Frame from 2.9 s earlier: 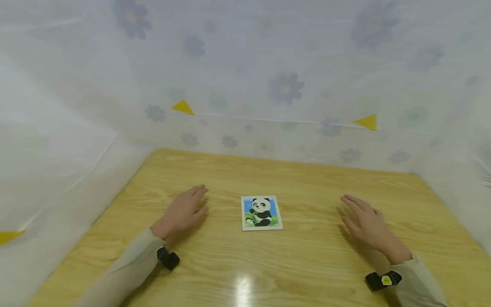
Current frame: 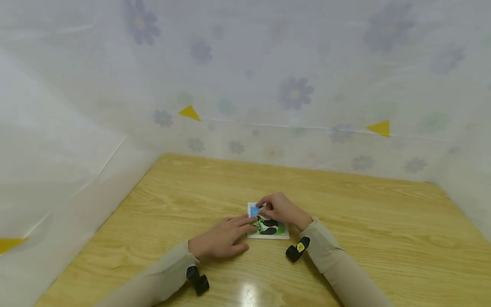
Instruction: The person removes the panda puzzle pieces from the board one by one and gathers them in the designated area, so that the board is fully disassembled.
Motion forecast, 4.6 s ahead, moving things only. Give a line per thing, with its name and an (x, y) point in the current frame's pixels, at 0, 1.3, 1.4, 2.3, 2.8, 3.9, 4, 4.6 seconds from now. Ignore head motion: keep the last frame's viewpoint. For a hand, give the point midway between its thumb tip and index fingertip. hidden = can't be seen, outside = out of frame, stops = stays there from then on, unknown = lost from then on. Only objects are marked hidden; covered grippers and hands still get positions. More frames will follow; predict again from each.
blue sky corner puzzle piece: (255, 210) (255, 209) (254, 209) (254, 209) (254, 208) (277, 207) (281, 208) (306, 208)
right hand: (259, 210) (256, 209) (257, 209) (256, 208) (256, 207) (279, 205) (282, 205) (309, 204)

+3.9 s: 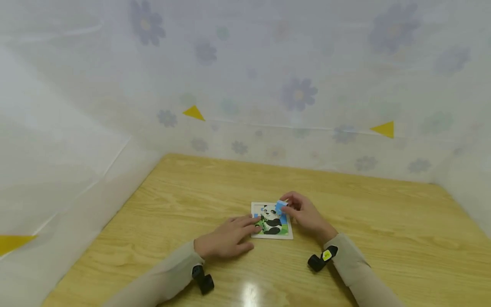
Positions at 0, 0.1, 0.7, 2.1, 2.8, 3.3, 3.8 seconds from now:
blue sky corner puzzle piece: (281, 207) (285, 208) (310, 208) (308, 206) (308, 206) hidden hidden
right hand: (282, 205) (286, 205) (312, 204) (306, 203) (276, 207) (269, 209) (270, 212)

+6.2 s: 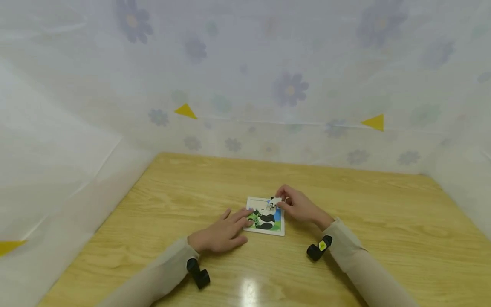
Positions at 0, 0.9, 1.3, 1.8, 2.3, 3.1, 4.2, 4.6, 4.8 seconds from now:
panda face puzzle piece: (274, 203) (309, 203) (321, 203) (319, 203) (318, 203) hidden (321, 202) stops
right hand: (279, 201) (315, 201) (325, 201) (326, 201) (326, 198) (298, 204) (277, 206) stops

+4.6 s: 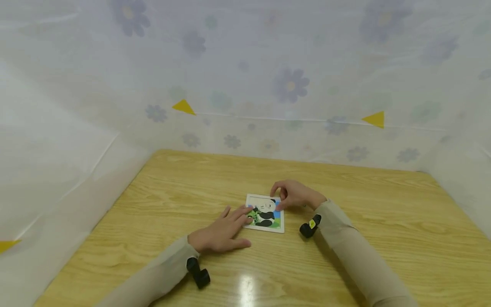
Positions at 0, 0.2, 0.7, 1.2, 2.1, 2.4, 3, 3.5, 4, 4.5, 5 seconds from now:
panda ear and sky puzzle piece: (276, 202) (276, 202) (275, 202) (275, 202) (275, 202) (274, 201) (276, 201) (292, 197) (314, 197) (333, 199) (335, 201)
right hand: (275, 203) (274, 204) (274, 205) (274, 205) (274, 204) (273, 204) (274, 200) (293, 196) (316, 195) (335, 196) (338, 199)

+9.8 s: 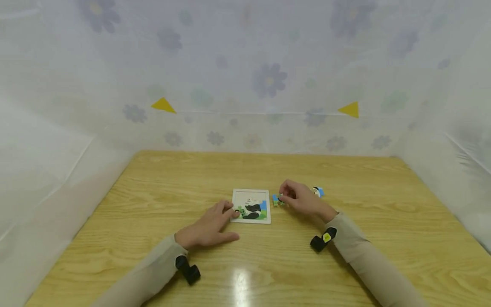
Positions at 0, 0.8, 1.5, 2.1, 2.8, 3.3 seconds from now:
blue and green bamboo puzzle piece: (278, 200) (289, 202) (289, 202) (289, 201) hidden hidden
right hand: (281, 197) (294, 201) (292, 202) (288, 198) (269, 199) (251, 201)

